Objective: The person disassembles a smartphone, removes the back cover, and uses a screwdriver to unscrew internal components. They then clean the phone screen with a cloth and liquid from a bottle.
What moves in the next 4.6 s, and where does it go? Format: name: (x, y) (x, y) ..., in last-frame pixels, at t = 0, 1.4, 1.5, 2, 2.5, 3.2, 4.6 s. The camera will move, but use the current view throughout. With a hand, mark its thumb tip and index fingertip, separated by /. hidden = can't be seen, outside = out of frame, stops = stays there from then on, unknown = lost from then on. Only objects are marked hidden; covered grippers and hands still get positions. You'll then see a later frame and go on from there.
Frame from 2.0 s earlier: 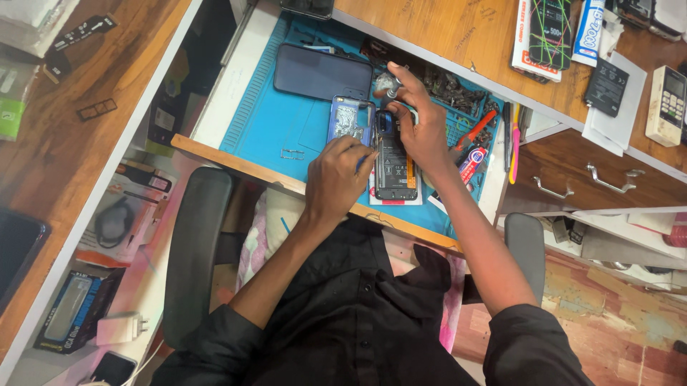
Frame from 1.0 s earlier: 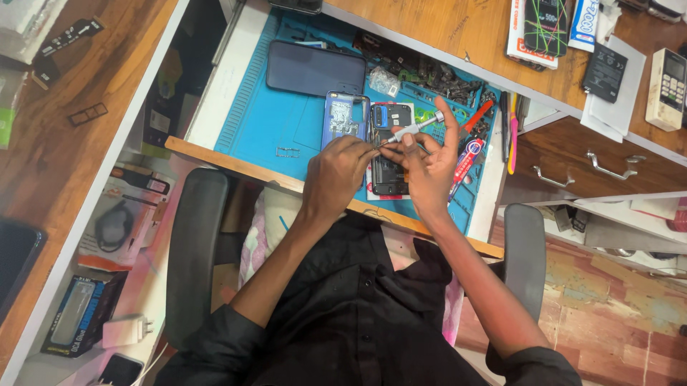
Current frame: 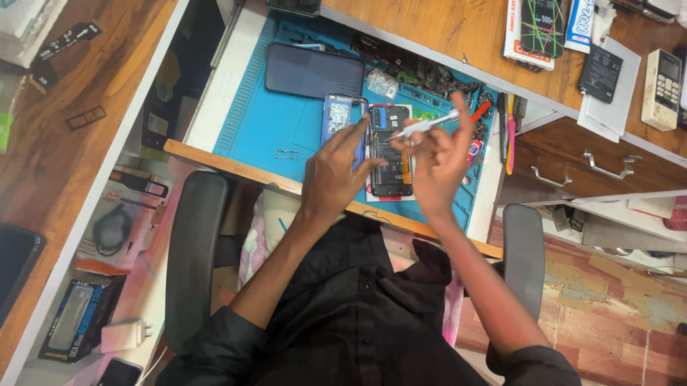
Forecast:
silver precision screwdriver: (422, 127) (427, 95) (425, 95) (428, 95) (427, 96) (416, 91) (400, 92)
left hand: (382, 164)/(364, 123) (389, 174)/(380, 136) stops
right hand: (419, 133)/(459, 99) (427, 98)/(445, 63) (422, 98)/(442, 61) (417, 103)/(441, 63) (424, 103)/(438, 64) (409, 96)/(440, 57) (403, 102)/(403, 68)

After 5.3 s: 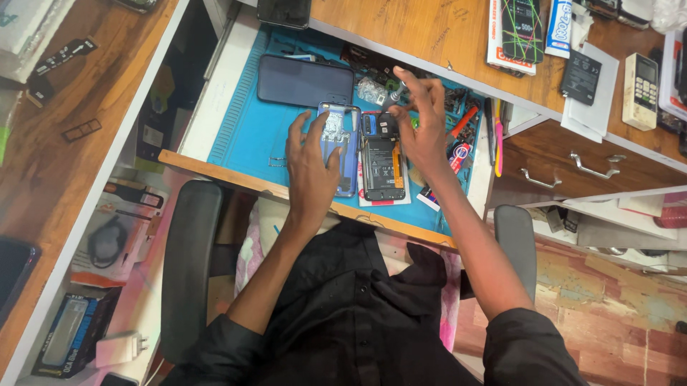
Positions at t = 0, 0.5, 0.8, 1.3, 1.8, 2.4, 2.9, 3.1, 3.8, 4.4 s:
silver precision screwdriver: (393, 98) (391, 98) (404, 95) (324, 114) (301, 154) stops
blue phone back cover: (339, 148) (341, 145) (349, 147) (378, 184) (383, 125) (381, 153) (383, 154) (381, 156) (397, 173) (411, 192)
smartphone body: (382, 157) (382, 157) (382, 157) (382, 157) (382, 157) (381, 154) (383, 155) (381, 157) (397, 173) (411, 190)
white and red ACTIVE packet: (384, 202) (384, 202) (384, 202) (384, 202) (384, 202) (384, 202) (384, 202) (361, 141) (432, 147) (453, 186)
left hand: (339, 150)/(324, 114) (343, 148)/(336, 121) (354, 152)/(347, 120) (390, 195)/(381, 149) (388, 195)/(396, 163) (401, 202)/(389, 163) (389, 203)/(387, 176) (381, 205)/(384, 175) (385, 150)/(386, 136) (398, 186)/(398, 174)
right hand: (389, 107)/(398, 72) (393, 110)/(396, 73) (392, 102)/(419, 65) (318, 131)/(318, 91) (310, 142)/(307, 98) (394, 143)/(403, 124) (397, 146)/(407, 126) (394, 147)/(406, 131) (415, 177)/(415, 154) (446, 190)/(434, 180)

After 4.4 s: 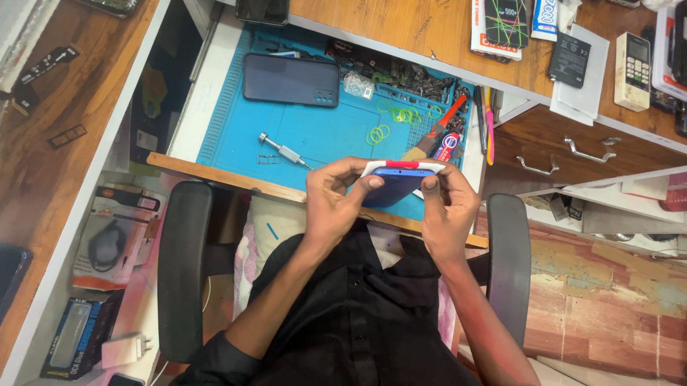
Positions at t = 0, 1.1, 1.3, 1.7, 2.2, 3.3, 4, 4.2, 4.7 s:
blue phone back cover: (395, 183) (395, 182) (393, 181) (396, 175) (364, 135) (389, 155) (348, 156) (357, 167) (355, 180)
smartphone body: (395, 181) (395, 182) (393, 181) (396, 175) (364, 135) (389, 155) (349, 158) (357, 169) (355, 183)
white and red ACTIVE packet: (400, 165) (407, 156) (406, 149) (411, 140) (378, 110) (365, 142) (346, 166) (355, 176) (346, 196)
left hand: (382, 178)/(382, 166) (376, 176)/(380, 160) (378, 169)/(373, 169) (380, 177)/(384, 155) (349, 138)/(347, 120) (364, 160)/(367, 141) (344, 166)/(335, 144) (354, 177)/(344, 154) (352, 182)/(344, 167)
right hand: (428, 179)/(419, 170) (427, 182)/(411, 173) (423, 178)/(412, 186) (411, 182)/(405, 184) (397, 182)/(387, 172) (409, 175)/(406, 180) (407, 209)/(430, 166) (419, 192)/(435, 173) (413, 199)/(429, 182)

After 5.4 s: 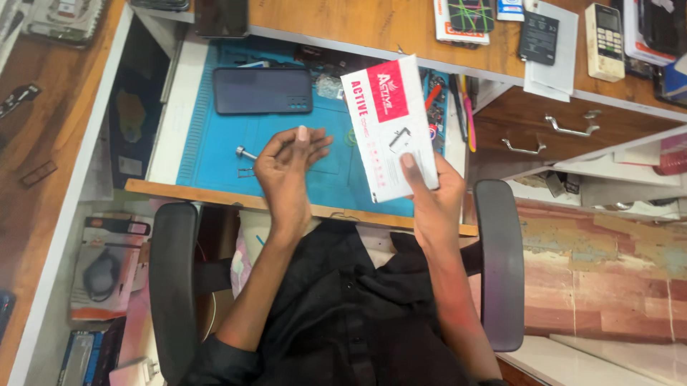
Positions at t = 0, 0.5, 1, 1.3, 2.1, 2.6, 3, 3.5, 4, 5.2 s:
smartphone body: hidden hidden (306, 137) (288, 141) (306, 154) (304, 159) (317, 158) (308, 163) (330, 161) (338, 167)
white and red ACTIVE packet: (389, 129) (354, 137) (392, 122) (377, 140) (345, 149) stops
left hand: (303, 131)/(310, 129) (338, 141)/(334, 120) (315, 136)/(303, 116) (305, 138)/(292, 118) (332, 157)/(311, 124) (330, 162)/(310, 125) (301, 145)/(303, 132) (307, 179)/(288, 142) (319, 182)/(303, 134) (317, 170)/(303, 142)
right hand: (405, 160)/(401, 147) (377, 165)/(371, 149) (410, 156)/(409, 135) (391, 163)/(396, 138) (325, 188)/(369, 129) (331, 187)/(369, 132) (337, 183)/(358, 130) (331, 193)/(340, 139) (535, 107)/(550, 103) (586, 69)/(593, 80)

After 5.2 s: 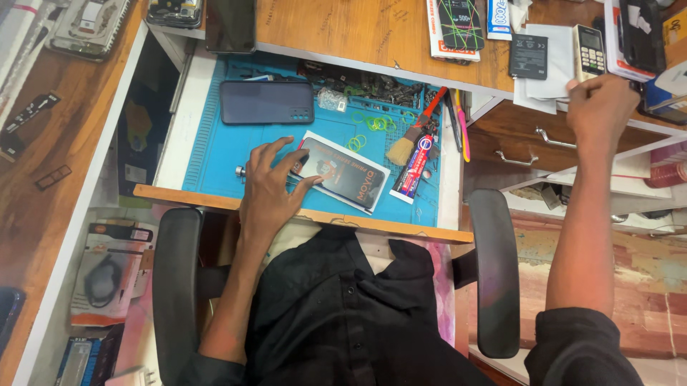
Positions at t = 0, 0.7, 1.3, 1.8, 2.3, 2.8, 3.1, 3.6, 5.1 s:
smartphone body: (339, 174) (317, 170) (317, 170) (317, 170) (317, 170) (317, 170) (317, 170) hidden hidden
white paper sleeve: (553, 66) (557, 60) (412, 168) (391, 177) (393, 195) (384, 239) (366, 259) (436, 249) (401, 226)
black Super X screen protector: hidden hidden hidden hidden (452, 139) (402, 163) (352, 181) (318, 172) (343, 174)
left hand: (319, 181)/(306, 154) (323, 175)/(318, 157) (354, 183)/(379, 177) (343, 186)/(314, 141) (371, 251)/(359, 183) (273, 274)/(282, 147) (331, 174)/(329, 192) (280, 135)/(290, 148) (308, 188)/(298, 140)
right hand: (574, 85)/(581, 95) (606, 75)/(635, 56) (486, 147)/(495, 129) (490, 175)/(481, 136) (429, 175)/(430, 164) (392, 218)/(391, 200) (373, 245)/(373, 232) (432, 206)/(418, 191) (397, 190)/(394, 186)

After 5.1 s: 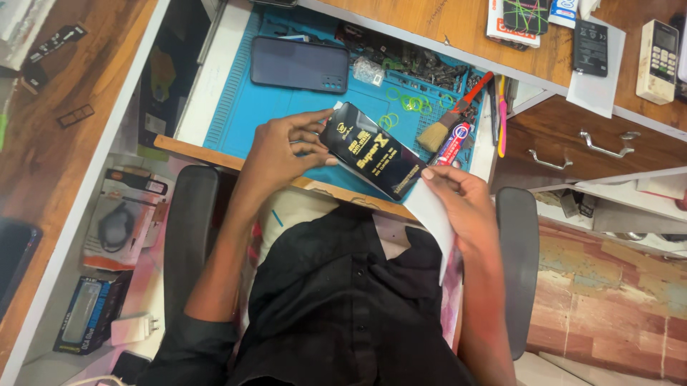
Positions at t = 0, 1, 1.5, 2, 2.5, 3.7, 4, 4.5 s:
white paper sleeve: (432, 214) (422, 229) (417, 230) (416, 229) (416, 228) (519, 215) (562, 211) hidden
black Super X screen protector: (372, 151) (365, 150) (367, 151) (367, 150) (365, 148) (366, 149) (365, 152) (359, 154)
left hand: (335, 161)/(332, 108) (331, 157)/(318, 132) (334, 154)/(324, 134) (330, 151)/(323, 136) (332, 154)/(318, 130) (337, 155)/(321, 125) (340, 153)/(324, 122) (340, 154)/(315, 128)
right hand: (426, 176)/(422, 172) (401, 193)/(420, 164) (396, 191)/(418, 161) (392, 194)/(415, 155) (393, 194)/(414, 154) (541, 175)/(543, 157) (551, 176)/(552, 175) (502, 194)/(504, 196)

